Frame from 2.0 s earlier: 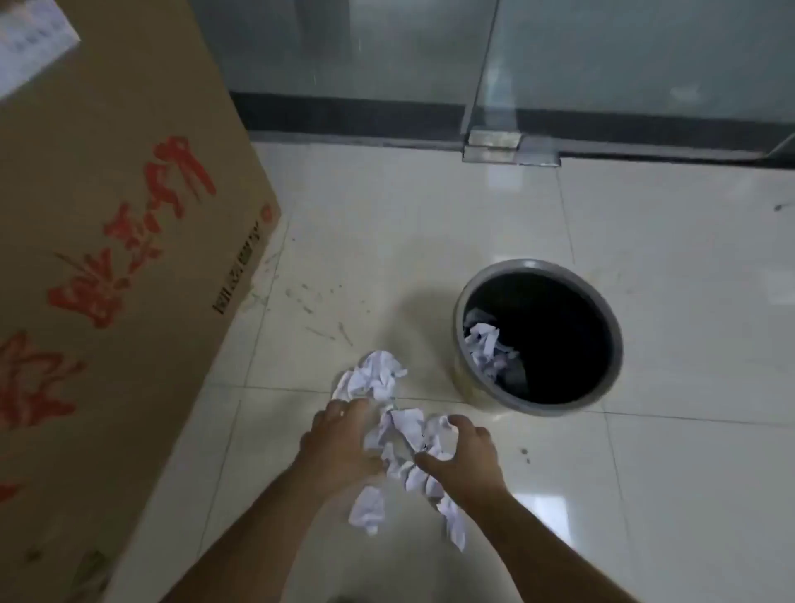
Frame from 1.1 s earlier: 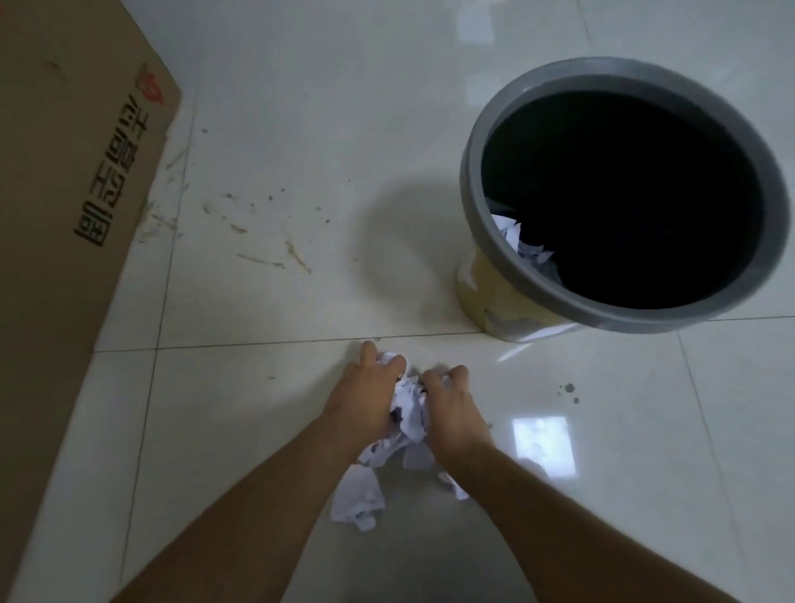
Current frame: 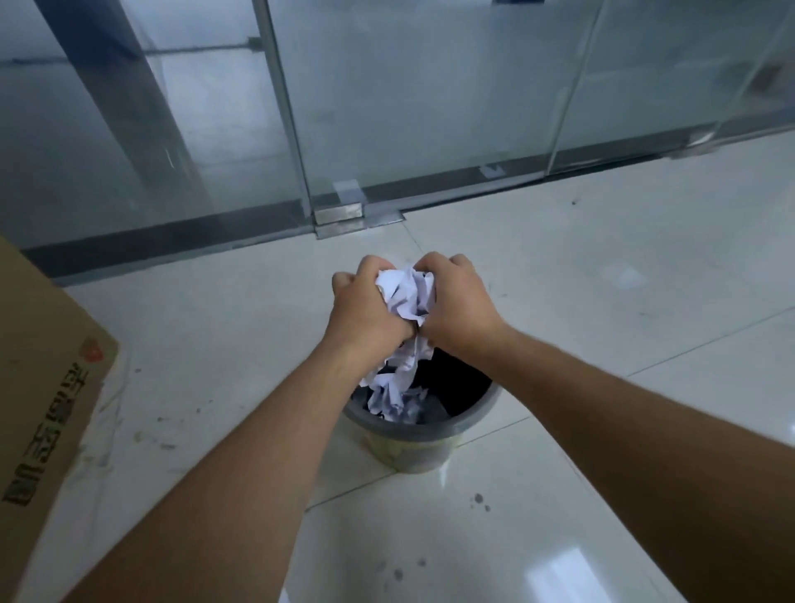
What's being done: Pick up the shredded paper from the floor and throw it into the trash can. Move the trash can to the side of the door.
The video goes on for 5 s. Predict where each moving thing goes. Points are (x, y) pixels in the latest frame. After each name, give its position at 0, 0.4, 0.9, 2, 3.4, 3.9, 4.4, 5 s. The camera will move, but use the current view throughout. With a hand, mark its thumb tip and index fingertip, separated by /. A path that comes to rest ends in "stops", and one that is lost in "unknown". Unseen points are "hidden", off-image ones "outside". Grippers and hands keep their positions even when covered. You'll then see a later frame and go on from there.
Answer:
yellow trash can with gray rim: (420, 413) (420, 413) (420, 413) (420, 413) (420, 413) (417, 374) (410, 369) hidden
large bunch of white paper scraps: (405, 311) (414, 333) (383, 408) (383, 408) hidden hidden hidden hidden
small bunch of white paper scraps: outside outside outside outside (415, 388) hidden hidden hidden
left hand: (407, 322)/(396, 275) (424, 349)/(391, 282) (331, 365)/(288, 322) outside/(336, 594) (400, 361)/(391, 287) (342, 346)/(324, 333) (332, 368)/(316, 333) unknown
right hand: (416, 316)/(412, 273) (434, 350)/(434, 296) (331, 375)/(341, 318) outside/(357, 600) (431, 346)/(428, 280) (492, 350)/(503, 327) (496, 353)/(491, 338) unknown

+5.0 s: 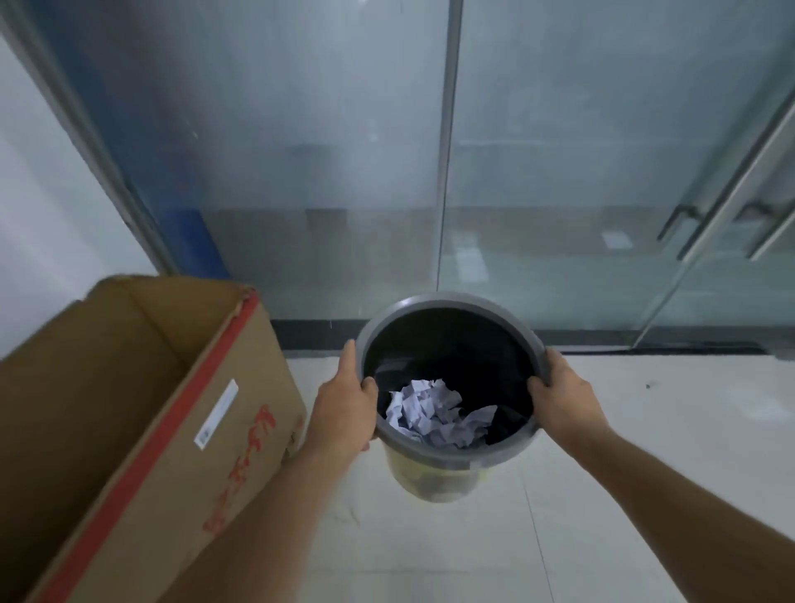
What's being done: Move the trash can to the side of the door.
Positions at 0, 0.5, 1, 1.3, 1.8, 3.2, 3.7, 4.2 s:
yellow trash can with gray rim: (450, 395) (466, 124) outside outside outside outside outside outside
left hand: (375, 374)/(363, 334) (305, 51)/outside (663, 18)/outside outside outside outside outside outside/(784, 271)
right hand: (537, 381)/(535, 362) (638, 92)/(624, 83) outside outside outside outside outside outside

